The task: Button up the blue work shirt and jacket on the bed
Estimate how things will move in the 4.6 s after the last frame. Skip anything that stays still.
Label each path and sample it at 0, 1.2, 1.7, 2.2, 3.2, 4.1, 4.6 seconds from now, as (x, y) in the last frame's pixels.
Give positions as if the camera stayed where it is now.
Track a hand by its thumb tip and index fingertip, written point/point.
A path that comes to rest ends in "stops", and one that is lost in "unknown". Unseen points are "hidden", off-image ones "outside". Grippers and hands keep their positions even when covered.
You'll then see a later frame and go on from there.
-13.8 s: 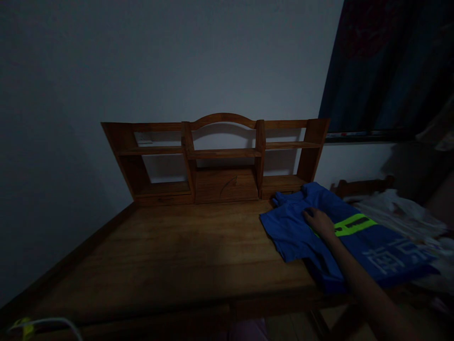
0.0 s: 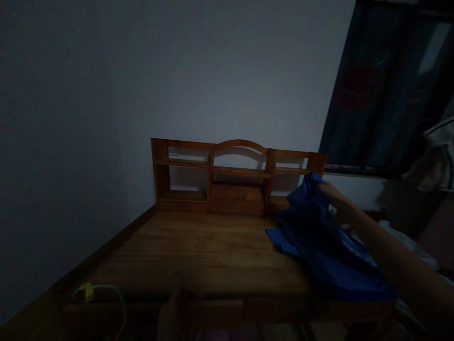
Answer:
blue work jacket with neon green stripes: (323, 237) (272, 180) (229, 261) (222, 256) stops

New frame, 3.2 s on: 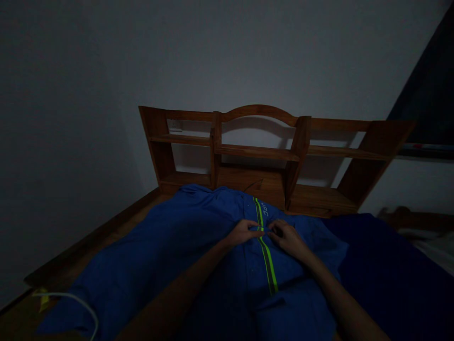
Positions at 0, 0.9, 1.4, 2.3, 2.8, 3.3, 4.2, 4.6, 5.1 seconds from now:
blue work jacket with neon green stripes: (223, 267) (221, 269) (221, 269) (225, 267) (232, 267) (231, 272) (232, 274) stops
left hand: (265, 234)/(264, 232) (263, 234)/(263, 231) (261, 232)/(262, 228) (263, 224)/(262, 214) (258, 230)/(255, 230) (260, 230)/(258, 232) (260, 234)/(260, 230) (261, 232)/(260, 229) (263, 230)/(261, 225)
right hand: (271, 233)/(269, 231) (271, 234)/(268, 234) (269, 233)/(269, 235) (278, 225)/(274, 222) (281, 223)/(280, 218) (264, 232)/(261, 227) (266, 233)/(265, 232) (266, 231)/(265, 232) (272, 228)/(271, 226)

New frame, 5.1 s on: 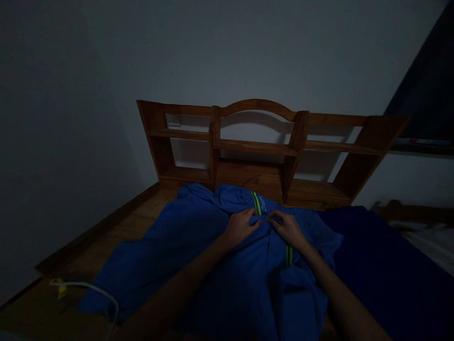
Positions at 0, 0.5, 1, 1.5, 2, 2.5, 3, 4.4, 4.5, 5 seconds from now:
blue work jacket with neon green stripes: (233, 260) (244, 254) (239, 255) stops
right hand: (269, 219)/(267, 218) (288, 213)/(287, 211) (264, 225)/(262, 215) (269, 222)/(265, 214) (267, 220)/(264, 214) stops

